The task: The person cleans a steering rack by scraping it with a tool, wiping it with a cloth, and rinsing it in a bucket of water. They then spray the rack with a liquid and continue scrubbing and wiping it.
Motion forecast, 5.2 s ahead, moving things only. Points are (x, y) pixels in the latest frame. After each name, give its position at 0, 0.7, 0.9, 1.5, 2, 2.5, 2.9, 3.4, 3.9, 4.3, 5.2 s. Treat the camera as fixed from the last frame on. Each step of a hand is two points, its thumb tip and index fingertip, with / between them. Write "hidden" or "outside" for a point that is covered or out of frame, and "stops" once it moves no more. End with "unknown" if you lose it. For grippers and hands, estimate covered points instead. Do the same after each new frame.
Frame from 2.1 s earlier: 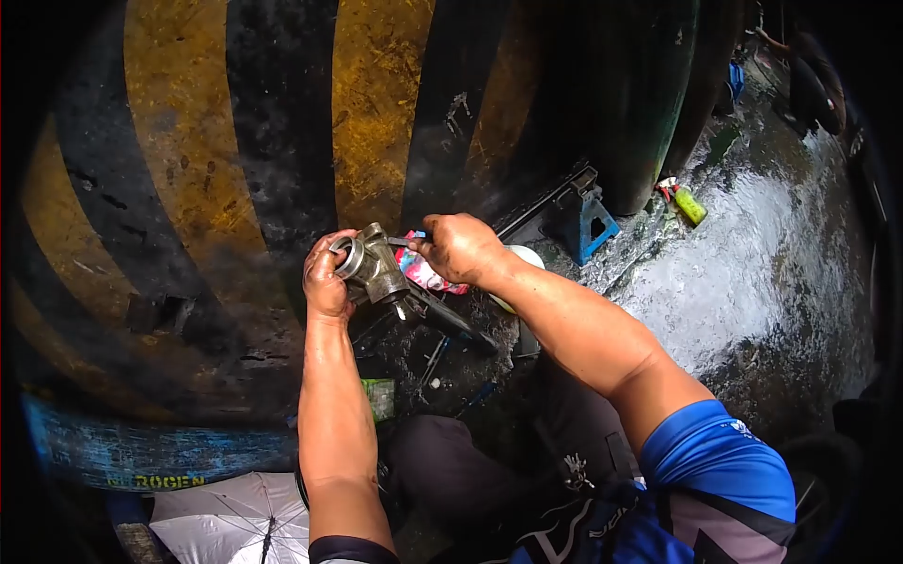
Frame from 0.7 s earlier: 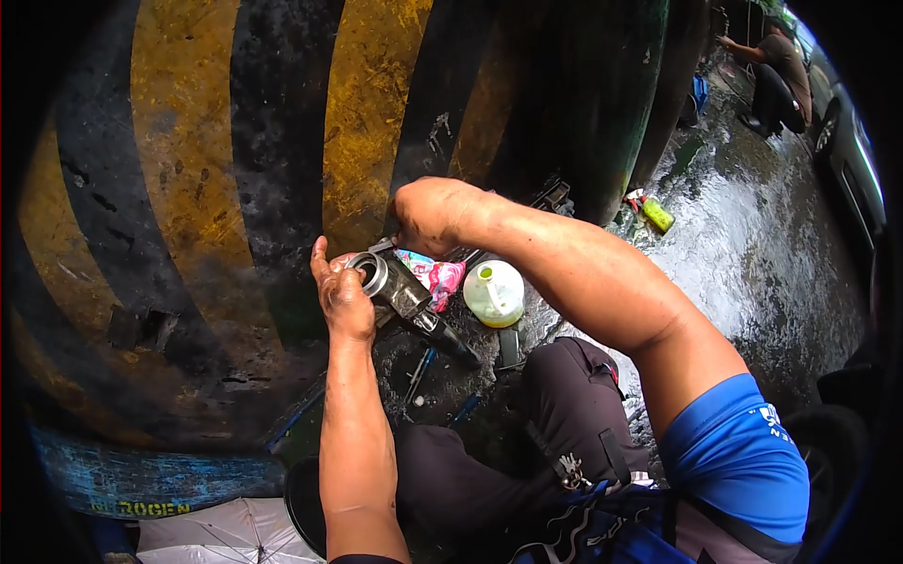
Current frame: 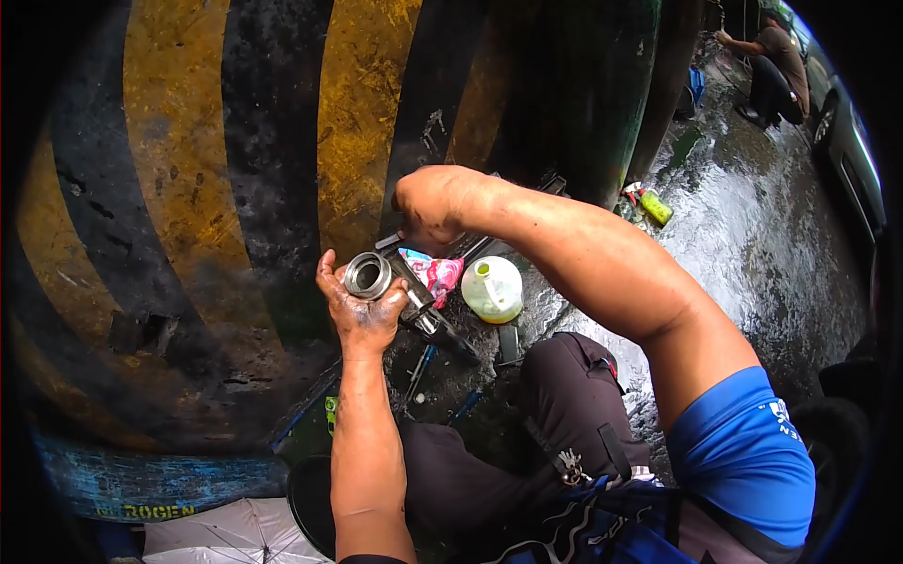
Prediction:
left hand: (405, 278)/(340, 248) (412, 283)/(342, 240) (417, 283)/(344, 242) (398, 289)/(351, 257) (321, 282)/(300, 278) (308, 288)/(297, 275) (308, 283)/(299, 270) (325, 255)/(318, 244) (329, 246)/(319, 239) (325, 240)/(313, 238) (310, 246)/(299, 247)
right hand: (408, 238)/(418, 227) (419, 234)/(434, 222) (419, 238)/(435, 227) (432, 258)/(443, 250) (385, 316)/(395, 319) (391, 317)/(403, 316) (407, 317)/(414, 314) (401, 300)/(411, 291) (391, 295)/(404, 291) (396, 307)/(410, 307) (378, 315)/(385, 325)

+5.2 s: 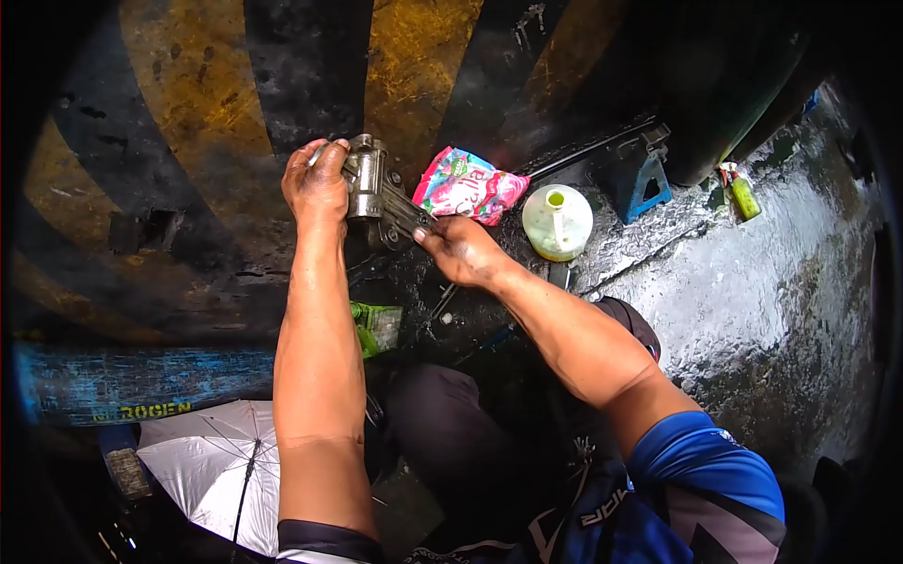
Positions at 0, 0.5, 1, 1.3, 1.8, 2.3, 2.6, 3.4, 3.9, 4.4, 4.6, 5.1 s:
left hand: (344, 134)/(331, 133) (347, 136)/(333, 134) (341, 136)/(331, 138) (337, 140)/(331, 142) (333, 141)/(329, 147) (322, 166)/(316, 157) (327, 158)/(321, 148) (337, 154)/(329, 144) (335, 156)/(328, 145) (329, 166)/(324, 153) (325, 184)/(321, 161) (331, 183)/(324, 165)
right hand: (419, 230)/(425, 242) (413, 236)/(434, 237) (431, 252)/(452, 254) (440, 246)/(451, 254) (441, 246)/(453, 258) (426, 232)/(442, 243) (442, 228)/(456, 232) (430, 236)/(445, 251) (424, 224)/(442, 233) (413, 219)/(430, 235) (428, 237)/(446, 253) (419, 250)/(425, 263)

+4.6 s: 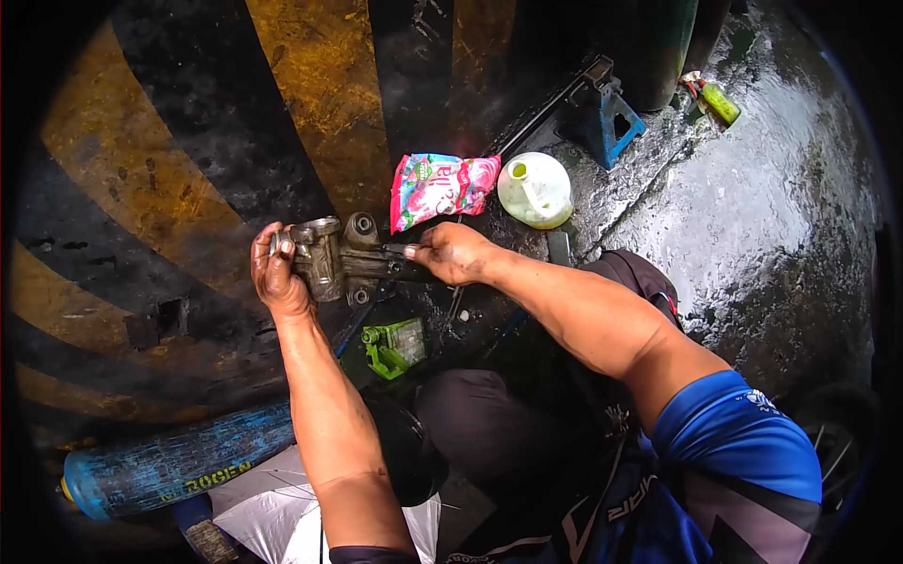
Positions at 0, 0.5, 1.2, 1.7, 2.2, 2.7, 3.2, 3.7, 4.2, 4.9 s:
left hand: (284, 238)/(276, 218) (287, 237)/(280, 221) (286, 236)/(278, 227) (286, 259)/(276, 240) (278, 258)/(265, 251) (277, 254)/(271, 246) (274, 250)/(268, 244) (274, 254)/(269, 247) (273, 257)/(270, 248) (275, 242)/(270, 237)
right hand: (399, 251)/(424, 260) (393, 266)/(407, 275) (350, 236)/(363, 278) (375, 256)/(398, 275) (390, 270)/(411, 274) (384, 264)/(406, 265) (381, 257)/(402, 268) (347, 258)/(367, 294) (368, 264)/(386, 274) (363, 247)/(386, 261)

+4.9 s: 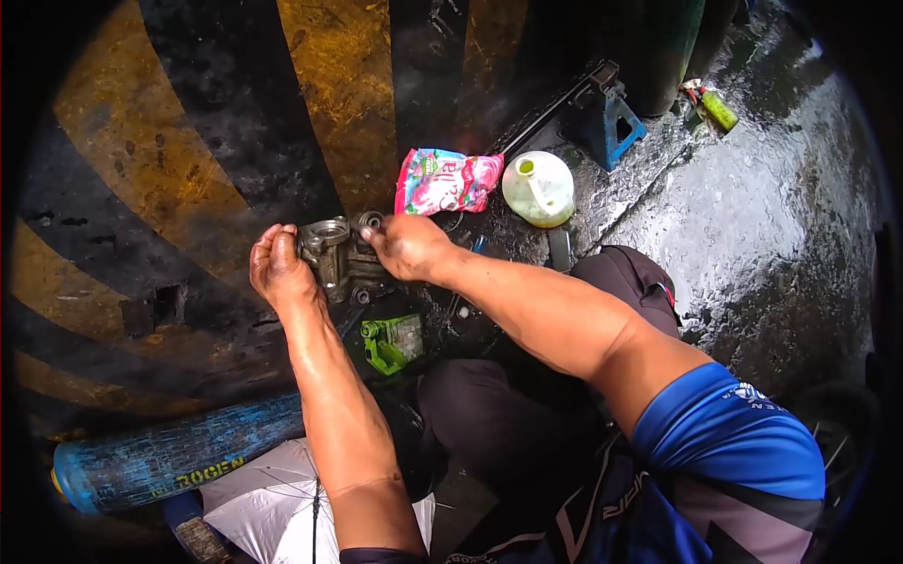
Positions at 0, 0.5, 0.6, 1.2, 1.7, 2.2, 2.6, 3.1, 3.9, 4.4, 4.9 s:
left hand: (285, 225)/(279, 220) (282, 233)/(278, 224) (284, 233)/(280, 225) (280, 245)/(276, 234) (280, 280)/(277, 249) (309, 274)/(291, 236) (311, 254)/(299, 225) (312, 248)/(301, 218) (363, 303)/(302, 238) (361, 290)/(291, 223) (356, 247)/(303, 199)
right hand: (374, 234)/(395, 250) (412, 246)/(434, 256) (393, 248)/(416, 260) (396, 265)/(416, 277) (423, 271)/(444, 290) (425, 226)/(438, 215) (405, 248)/(413, 232) (382, 237)/(405, 226) (339, 216)/(355, 193) (338, 217)/(364, 194) (367, 205)/(394, 202)

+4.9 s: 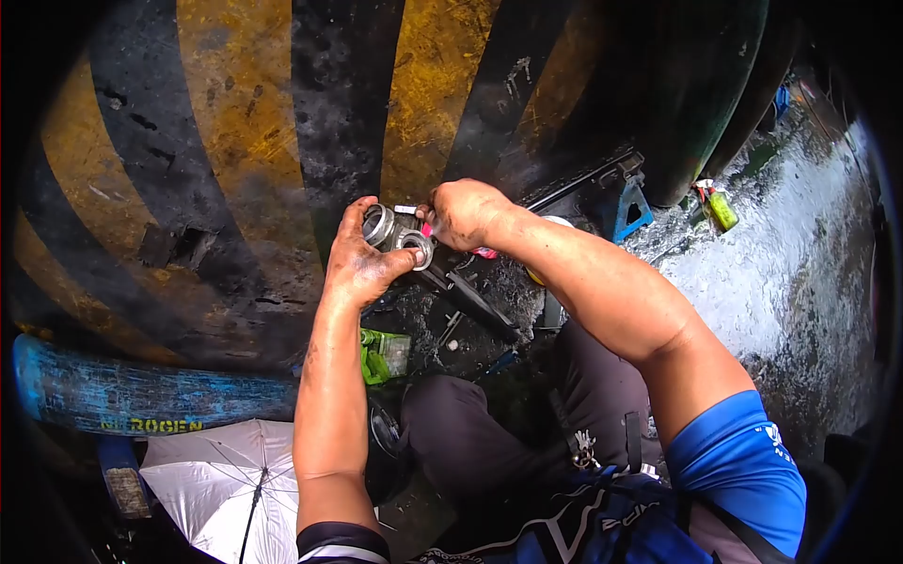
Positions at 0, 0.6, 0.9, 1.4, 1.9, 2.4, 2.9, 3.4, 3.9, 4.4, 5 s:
left hand: (409, 250)/(372, 196) (393, 256)/(366, 209) (386, 267)/(367, 210) (368, 292)/(366, 221) (358, 291)/(353, 226) (344, 314)/(343, 247) (351, 296)/(333, 263) (356, 308)/(336, 276) (340, 286)/(326, 264) (321, 289)/(304, 277) (311, 284)/(296, 286)
right hand: (427, 219)/(445, 224) (415, 238)/(440, 244) (415, 240)/(436, 242) (427, 276)/(440, 274) (478, 299)/(483, 295) (429, 288)/(440, 297) (419, 303)/(433, 313) (411, 298)/(426, 310) (464, 287)/(473, 291) (481, 310)/(484, 313) (470, 318)/(477, 314)

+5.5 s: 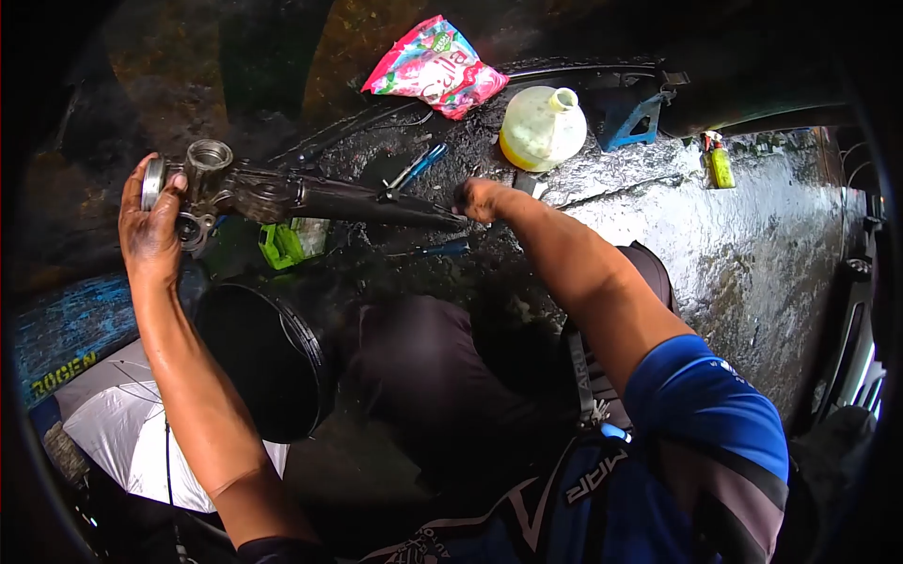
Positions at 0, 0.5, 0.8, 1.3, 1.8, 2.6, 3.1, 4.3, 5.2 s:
small dark cloth: hidden hidden (465, 137) (318, 274) (303, 327) (262, 364) (228, 374) (254, 325) (198, 219)
left hand: (179, 171)/(163, 151) (190, 152)/(169, 144) (229, 164)/(180, 140) (325, 448)/(259, 407) (349, 490)/(331, 450) (368, 482)/(336, 457) (340, 397)/(288, 363) (239, 363)/(241, 346) (249, 318)/(237, 279)
right hand: (468, 211)/(473, 205) (497, 200)/(494, 188) (433, 152)/(444, 144) (285, 311)/(314, 265) (292, 341)/(297, 305) (264, 374)/(275, 363) (237, 406)/(225, 363) (246, 346)/(269, 309) (177, 222)/(214, 233)

